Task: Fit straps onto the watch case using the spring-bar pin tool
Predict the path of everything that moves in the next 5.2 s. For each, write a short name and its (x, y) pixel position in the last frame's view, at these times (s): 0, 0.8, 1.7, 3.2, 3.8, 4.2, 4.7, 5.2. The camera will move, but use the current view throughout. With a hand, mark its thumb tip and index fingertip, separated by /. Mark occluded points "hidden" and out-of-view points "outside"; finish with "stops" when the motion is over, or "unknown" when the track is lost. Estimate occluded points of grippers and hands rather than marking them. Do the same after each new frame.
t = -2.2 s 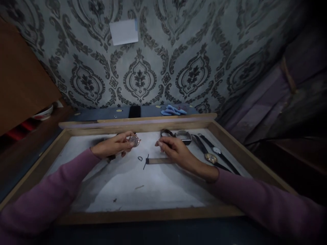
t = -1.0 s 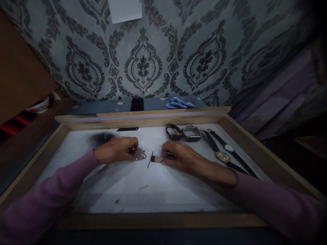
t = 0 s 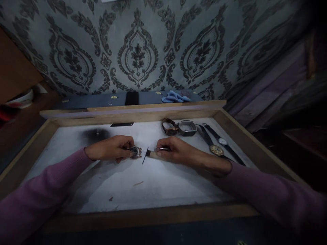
round metal watch case: (135, 152) (137, 159) (142, 158) (142, 147) (142, 147) (141, 150) (141, 156) (140, 158)
brown watch strap with tan lining: (154, 155) (153, 152) (155, 151) (156, 149) (156, 149) (155, 152) (155, 157) (154, 159)
left hand: (138, 156)/(133, 154) (146, 155)/(144, 159) (148, 153)/(147, 152) (143, 154)/(142, 156) (143, 154)/(142, 156) (144, 157)/(140, 158) (145, 163)/(139, 163) (149, 164)/(139, 166)
right hand: (157, 153)/(161, 157) (153, 152)/(158, 153) (151, 148)/(147, 147) (156, 147)/(149, 146) (156, 148)/(149, 148) (157, 150)/(148, 149) (151, 156)/(149, 154) (149, 159)/(150, 160)

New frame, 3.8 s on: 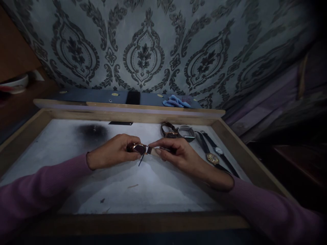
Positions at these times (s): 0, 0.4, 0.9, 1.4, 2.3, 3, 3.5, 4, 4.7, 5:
round metal watch case: (141, 148) (139, 151) (139, 157) stops
brown watch strap with tan lining: (155, 152) (154, 154) (153, 160) (152, 162) (152, 162) (152, 160) stops
thin metal spring-bar tool: (163, 148) (163, 152) (163, 155) (161, 157) (160, 155) stops
left hand: (141, 156)/(139, 157) (142, 159)/(137, 159) (143, 165)/(136, 164) (147, 166)/(135, 167) (143, 172)/(137, 168) (142, 171)/(137, 167) (139, 165)/(138, 168) (139, 166)/(136, 168) stops
right hand: (156, 151)/(147, 150) (156, 153)/(146, 151) (150, 158)/(147, 156) (147, 162)/(148, 162) (149, 161)/(149, 160) (152, 157)/(150, 158) stops

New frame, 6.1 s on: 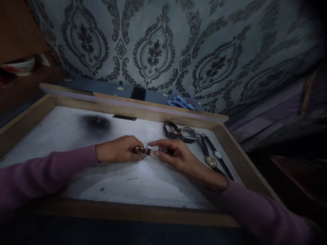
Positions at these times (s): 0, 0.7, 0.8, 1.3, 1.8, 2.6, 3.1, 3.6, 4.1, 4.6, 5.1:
left hand: (141, 159)/(138, 161) (140, 158)/(138, 160) (140, 158)/(138, 160) (142, 158)/(138, 161) (144, 160)/(139, 161) (146, 154)/(142, 157) (150, 159)/(143, 160) (149, 162)/(139, 166) (152, 161)/(147, 164) (150, 161)/(146, 163) (151, 159)/(147, 160)
right hand: (153, 152)/(146, 147) (155, 153)/(146, 151) (155, 154)/(145, 151) (156, 154)/(146, 150) (156, 153)/(146, 152) (159, 148)/(150, 146) (155, 152)/(151, 148) (154, 156)/(153, 158) (154, 158)/(152, 158) stops

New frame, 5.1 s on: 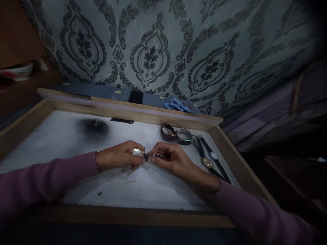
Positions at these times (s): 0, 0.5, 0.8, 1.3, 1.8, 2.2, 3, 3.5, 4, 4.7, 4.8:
brown watch strap with tan lining: (152, 160) (151, 161) (156, 161) (159, 162) (157, 163) (158, 163) (155, 162) (152, 162) stops
thin metal spring-bar tool: (159, 155) (158, 156) (158, 149) (155, 147) (153, 155) (155, 150) (152, 154) (149, 156) stops
right hand: (148, 160)/(151, 159) (146, 160)/(149, 159) (157, 147)/(148, 145) (154, 148)/(156, 145) (152, 152)/(152, 156) (158, 145)/(162, 154) (152, 151)/(155, 160) (150, 156)/(150, 165) (150, 156)/(151, 166) (149, 158)/(156, 171) (149, 158)/(156, 171)

